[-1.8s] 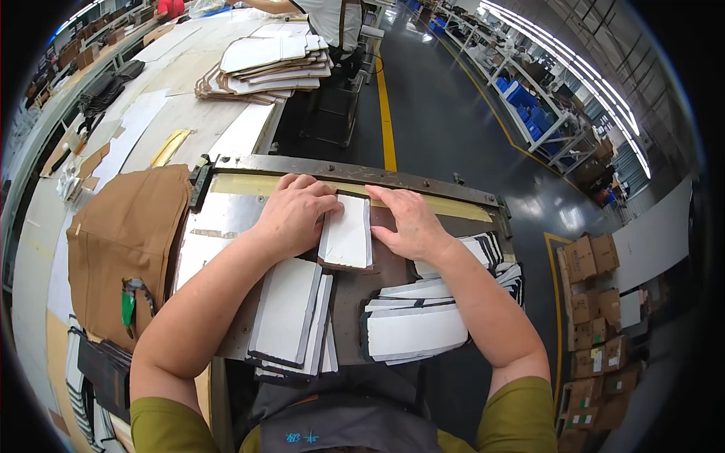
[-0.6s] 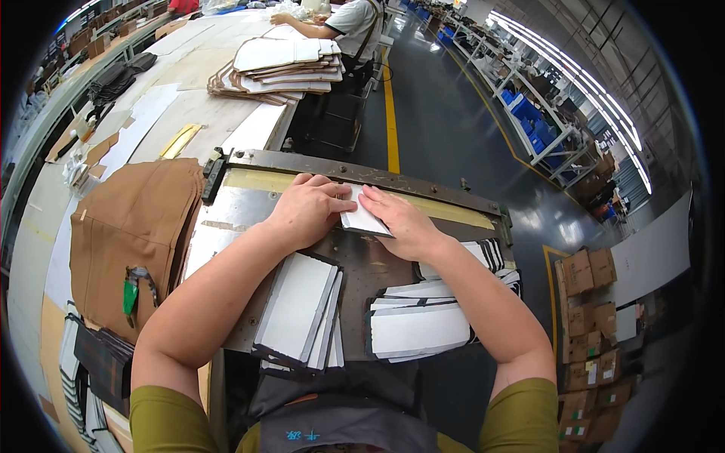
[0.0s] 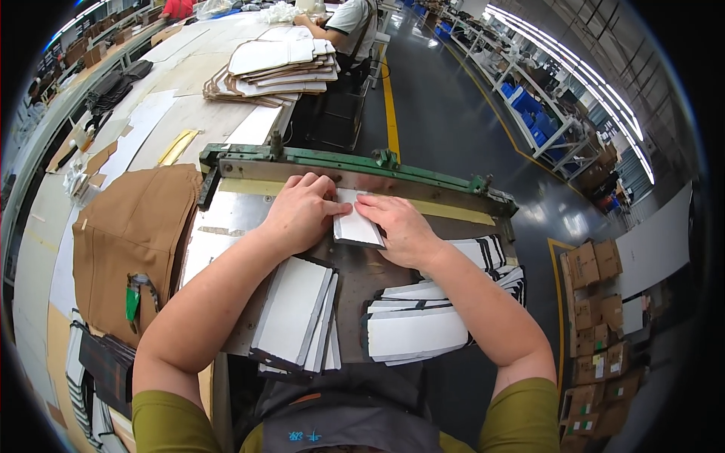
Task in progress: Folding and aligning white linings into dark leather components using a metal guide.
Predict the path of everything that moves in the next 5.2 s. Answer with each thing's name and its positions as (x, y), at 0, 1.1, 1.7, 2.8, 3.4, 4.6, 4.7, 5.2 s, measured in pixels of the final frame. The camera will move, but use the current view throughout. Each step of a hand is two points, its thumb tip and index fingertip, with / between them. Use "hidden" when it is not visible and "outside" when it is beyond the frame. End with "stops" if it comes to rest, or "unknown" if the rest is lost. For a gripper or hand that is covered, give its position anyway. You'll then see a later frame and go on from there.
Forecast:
white-lined dark leather piece: (356, 220) (312, 315) stops
white-lined dark leather piece: (467, 253) (432, 244) (423, 217) (357, 216) (356, 221) (369, 202) (373, 201) (359, 206)
left hand: (329, 216)/(348, 211) (309, 288)/(338, 291) (405, 251)/(411, 238) (329, 216)/(350, 200) (325, 218)/(343, 203) (340, 221)/(359, 205) (345, 222)/(364, 208) (334, 221)/(348, 215)
right hand: (369, 234)/(359, 208) (453, 263)/(423, 234) (424, 243)/(421, 231) (373, 226)/(356, 207) (366, 229)/(355, 209) (366, 232)/(361, 224) (368, 235)/(363, 224) (367, 232)/(360, 205)

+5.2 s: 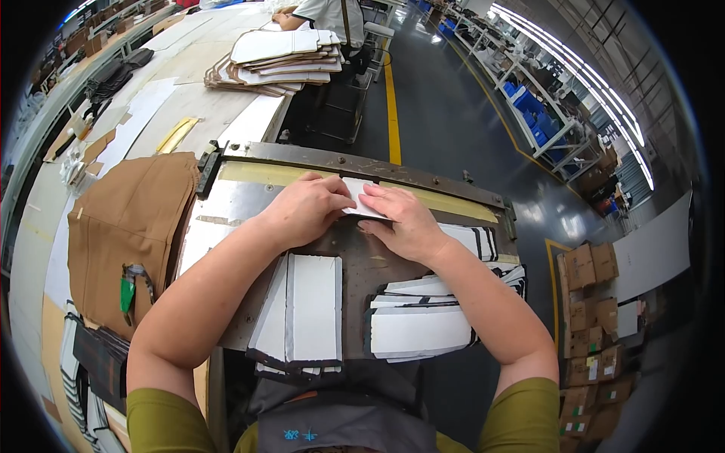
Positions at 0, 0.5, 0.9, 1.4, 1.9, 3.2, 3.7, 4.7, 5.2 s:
white-lined dark leather piece: (362, 198) (362, 209) (362, 216) (358, 210) (315, 307) stops
white-lined dark leather piece: (460, 240) (460, 240) (460, 240) (460, 240) (453, 242) (385, 198) (370, 206) (363, 221) (374, 145)
left hand: (336, 213)/(350, 207) (332, 209)/(352, 201) (330, 219)/(354, 207) (322, 209)/(347, 204) (292, 291)/(327, 289) (338, 194)/(346, 171) (336, 212)/(352, 195) (332, 213)/(349, 200) (333, 167)/(326, 133)
right hand: (369, 225)/(363, 198) (382, 222)/(362, 196) (377, 222)/(361, 202) (402, 218)/(389, 184) (436, 252)/(414, 217) (374, 205)/(356, 193) (373, 220)/(358, 201) (373, 220)/(363, 198) (408, 172)/(417, 170)

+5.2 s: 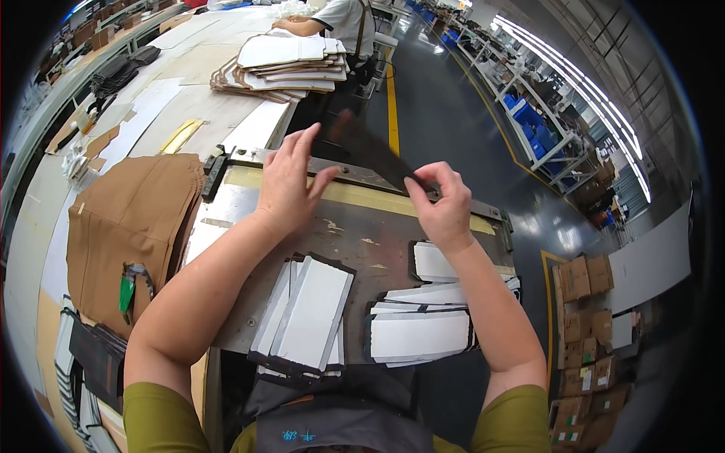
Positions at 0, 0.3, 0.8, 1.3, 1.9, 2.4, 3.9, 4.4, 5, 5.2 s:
white-lined dark leather piece: (379, 156) (350, 200) (359, 212) (360, 207) (353, 225) (334, 277) (304, 284) stops
white-lined dark leather piece: (437, 262) (437, 262) (437, 262) (437, 262) (437, 262) (459, 266) (447, 237) (545, 169) (366, 216) (367, 225)
white-lined dark leather piece: hidden hidden hidden hidden hidden hidden (401, 238) (448, 243) (434, 239) (434, 239)
left hand: (336, 175)/(331, 142) (337, 218)/(358, 208) (332, 221)/(363, 217) (326, 211)/(347, 203) (324, 214)/(343, 212) (293, 242)/(323, 245) (402, 219)/(398, 207) (408, 263)/(419, 255) (333, 214)/(356, 204) (334, 219)/(357, 209)
right hand: (410, 182)/(418, 181) (374, 234)/(370, 224) (360, 232)/(357, 201) (371, 226)/(360, 205) (371, 228)/(360, 205) (454, 257)/(434, 239) (419, 246)/(410, 228) (548, 153)/(534, 172) (370, 229)/(359, 208) (371, 235)/(362, 201)

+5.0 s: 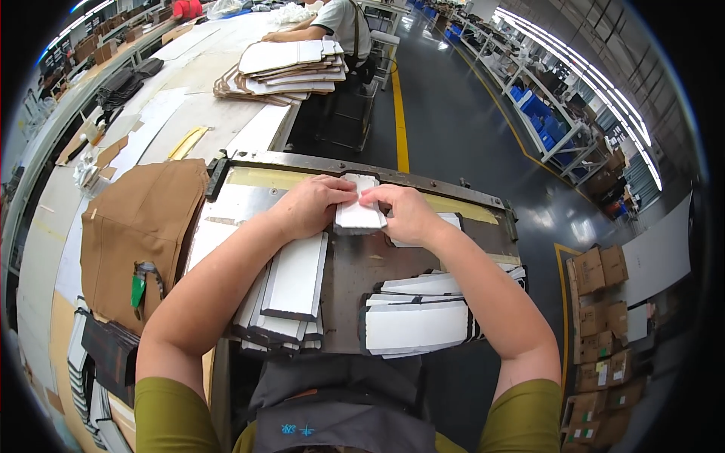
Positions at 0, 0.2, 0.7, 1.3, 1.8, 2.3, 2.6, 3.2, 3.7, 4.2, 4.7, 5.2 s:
white-lined dark leather piece: (359, 206) (365, 217) (365, 217) (369, 221) (370, 138) (369, 197) (366, 206) (364, 212) (359, 218) (328, 239) (313, 290) (313, 290)
white-lined dark leather piece: (442, 225) (442, 225) (442, 225) (442, 225) (442, 225) (442, 225) (442, 225) (442, 225) (442, 225) (426, 229) (413, 209) (380, 191)
left hand: (335, 208)/(357, 198) (337, 213)/(358, 203) (337, 212)/(351, 199) (344, 214)/(355, 199) (346, 167)/(326, 134) (344, 217)/(365, 208) (336, 216)/(355, 205) (338, 207)/(352, 196) (333, 212)/(351, 201) (301, 218)/(327, 214) (351, 245)/(357, 236) (331, 209)/(352, 198)
right hand: (372, 222)/(360, 201) (374, 228)/(363, 195) (377, 220)/(362, 195) (376, 219)/(365, 199) (408, 166)/(415, 161) (373, 230)/(369, 213) (372, 229)/(361, 197) (376, 221)/(359, 194) (373, 219)/(360, 198) (428, 224)/(404, 205) (412, 224)/(407, 209) (366, 201)/(355, 190)

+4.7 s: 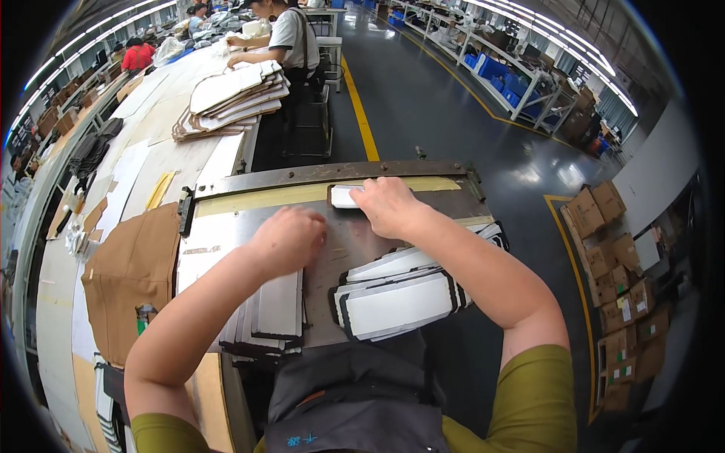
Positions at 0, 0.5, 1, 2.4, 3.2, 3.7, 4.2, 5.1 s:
white-lined dark leather piece: (353, 197) (315, 190) (301, 202) (296, 222) (274, 195) (291, 199) (292, 205) (297, 207)
left hand: (315, 246)/(320, 237) (293, 218)/(308, 203) (297, 222)/(317, 214) (293, 225)/(305, 206) (298, 212)/(313, 194) (293, 223)/(319, 210) (281, 217)/(296, 205) (291, 221)/(308, 209)
right hand: (372, 213)/(365, 200) (323, 203)/(310, 195) (332, 223)/(318, 199) (327, 221)/(315, 204) (321, 208)/(317, 205) (317, 229)/(303, 193) (330, 223)/(310, 211) (340, 221)/(315, 202)

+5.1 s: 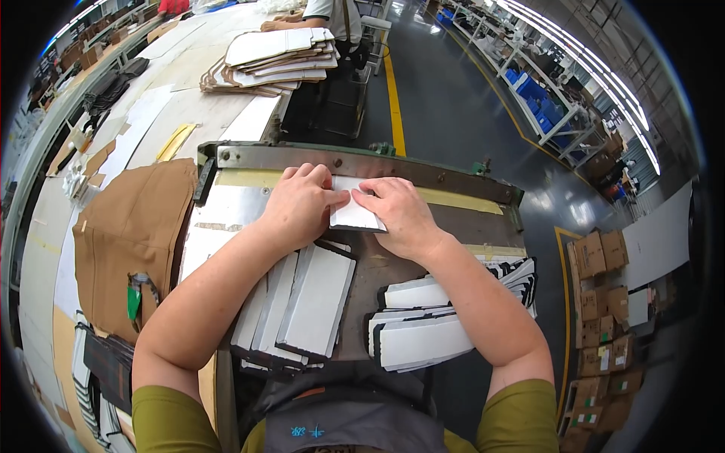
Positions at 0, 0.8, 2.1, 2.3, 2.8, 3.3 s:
white-lined dark leather piece: (355, 206) (355, 211) (348, 177) (350, 168) (344, 169) (357, 182)
left hand: (325, 209)/(347, 200) (321, 213)/(340, 206) (283, 135)/(321, 172) (317, 181)/(314, 178) (307, 156)/(309, 172) (317, 160)/(324, 174)
right hand: (379, 221)/(357, 195) (387, 219)/(372, 170) (392, 163)/(392, 162) (397, 157)/(398, 163) (395, 169)/(395, 172) (380, 181)/(379, 183)

